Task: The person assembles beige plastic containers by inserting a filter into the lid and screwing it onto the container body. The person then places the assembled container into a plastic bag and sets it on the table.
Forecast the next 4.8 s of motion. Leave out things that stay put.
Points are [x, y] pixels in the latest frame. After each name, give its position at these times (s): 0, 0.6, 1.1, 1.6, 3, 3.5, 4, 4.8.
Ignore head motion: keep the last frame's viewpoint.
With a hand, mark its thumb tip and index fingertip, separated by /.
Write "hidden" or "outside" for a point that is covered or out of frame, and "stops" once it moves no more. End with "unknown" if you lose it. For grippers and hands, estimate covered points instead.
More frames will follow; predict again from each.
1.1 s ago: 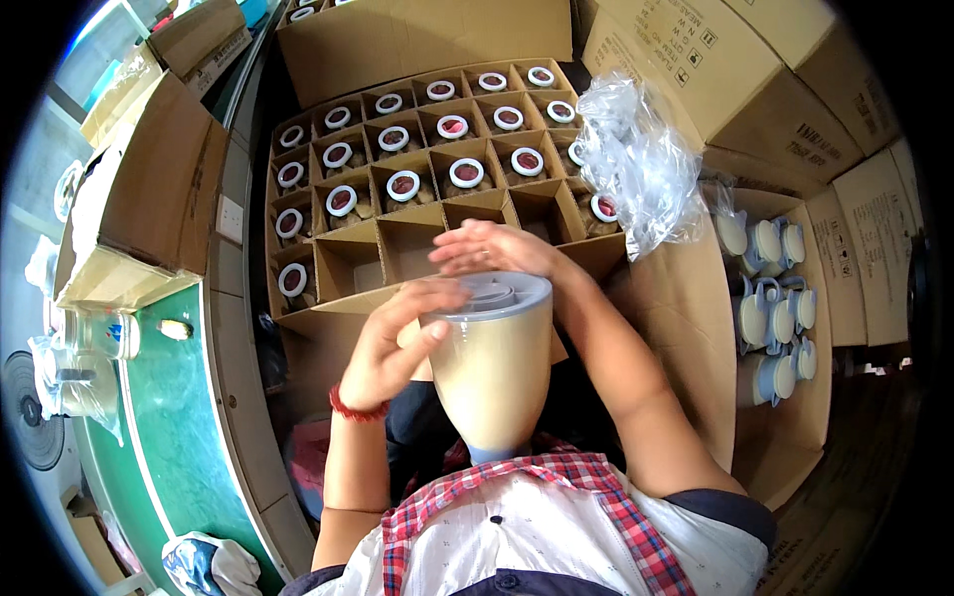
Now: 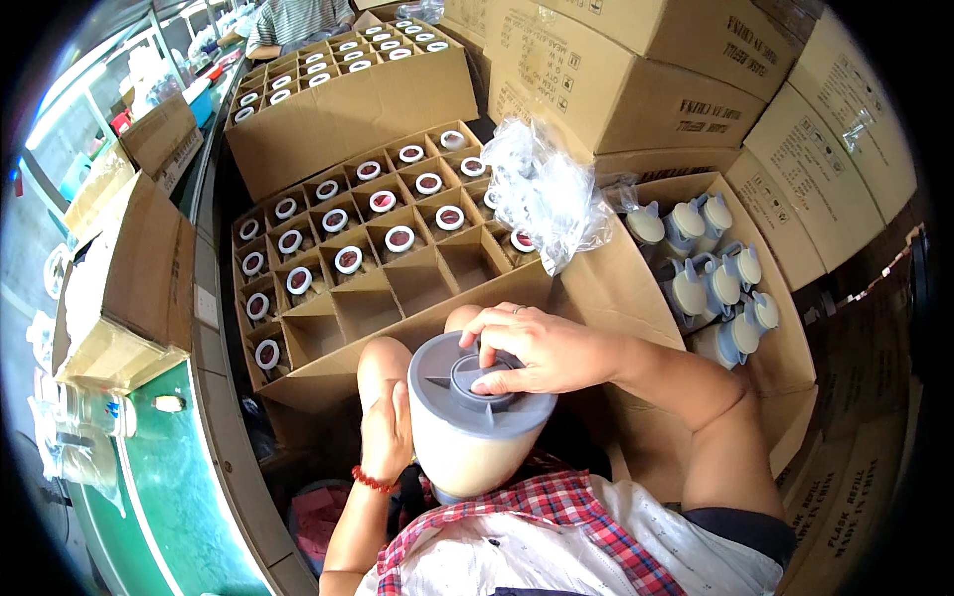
beige jug with grey-blue base and handle: [474, 420] [443, 387] [441, 398] [441, 398] [441, 398] [441, 398] [441, 398] [430, 407]
clear plastic bag: hidden hidden hidden [535, 225] [418, 271] [468, 273] [432, 266] [428, 413]
right hand: [482, 389]/[491, 366] [439, 272]/[429, 298] [566, 246]/[578, 232] [546, 230]/[547, 221] [467, 302]/[471, 296] [485, 335]/[471, 314] [493, 346]/[492, 336] [582, 429]/[576, 417]

